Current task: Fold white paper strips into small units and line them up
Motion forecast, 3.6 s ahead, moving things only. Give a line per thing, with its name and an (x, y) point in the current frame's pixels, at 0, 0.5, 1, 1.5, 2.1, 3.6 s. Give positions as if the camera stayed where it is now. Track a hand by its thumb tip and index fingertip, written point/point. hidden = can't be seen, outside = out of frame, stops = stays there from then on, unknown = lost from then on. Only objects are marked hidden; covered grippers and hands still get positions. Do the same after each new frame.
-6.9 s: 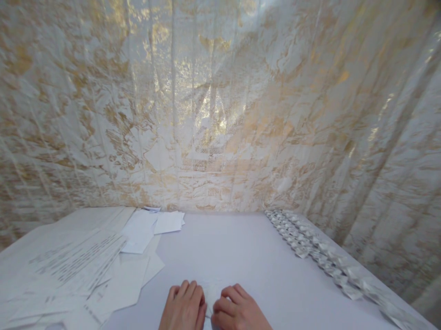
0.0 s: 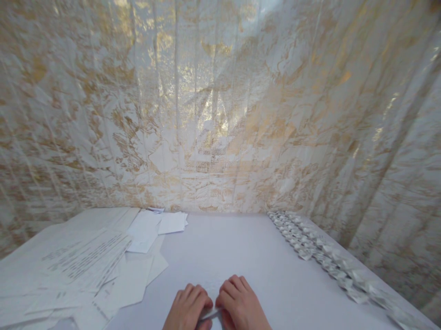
small folded white paper: (211, 313) (214, 304) stops
left hand: (201, 324)/(208, 315) (206, 303)/(203, 309) (203, 299)/(202, 306) (201, 298)/(202, 304) (202, 299)/(205, 301) (201, 295)/(206, 301)
right hand: (222, 307)/(218, 307) (224, 298)/(222, 302) (224, 298)/(224, 302) (224, 297)/(223, 301) (215, 304)/(211, 306) (218, 302)/(213, 306)

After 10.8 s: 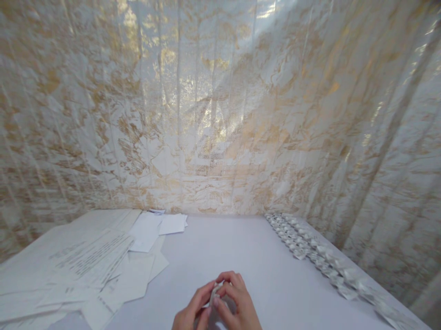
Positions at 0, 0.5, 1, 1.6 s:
right hand: (213, 300)/(213, 305) (212, 295)/(216, 302) (213, 292)/(216, 306) (219, 295)/(213, 289)

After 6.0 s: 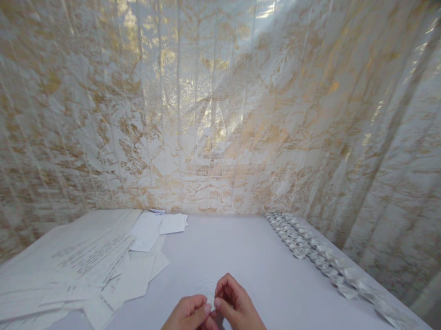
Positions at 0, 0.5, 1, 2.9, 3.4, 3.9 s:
right hand: (211, 303)/(218, 299) (221, 288)/(213, 293) (217, 291)/(216, 297) (209, 301)/(207, 293) (213, 300)/(209, 290) (212, 295)/(218, 300)

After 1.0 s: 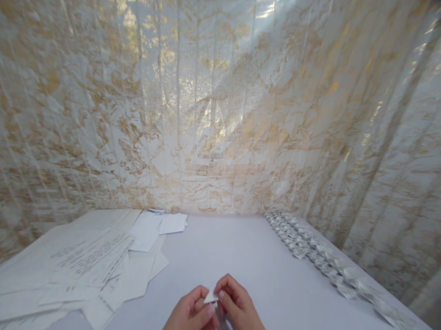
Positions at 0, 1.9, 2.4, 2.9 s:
right hand: (217, 291)/(216, 297) (209, 301)/(206, 293) (213, 300)/(208, 290) (212, 295)/(218, 300)

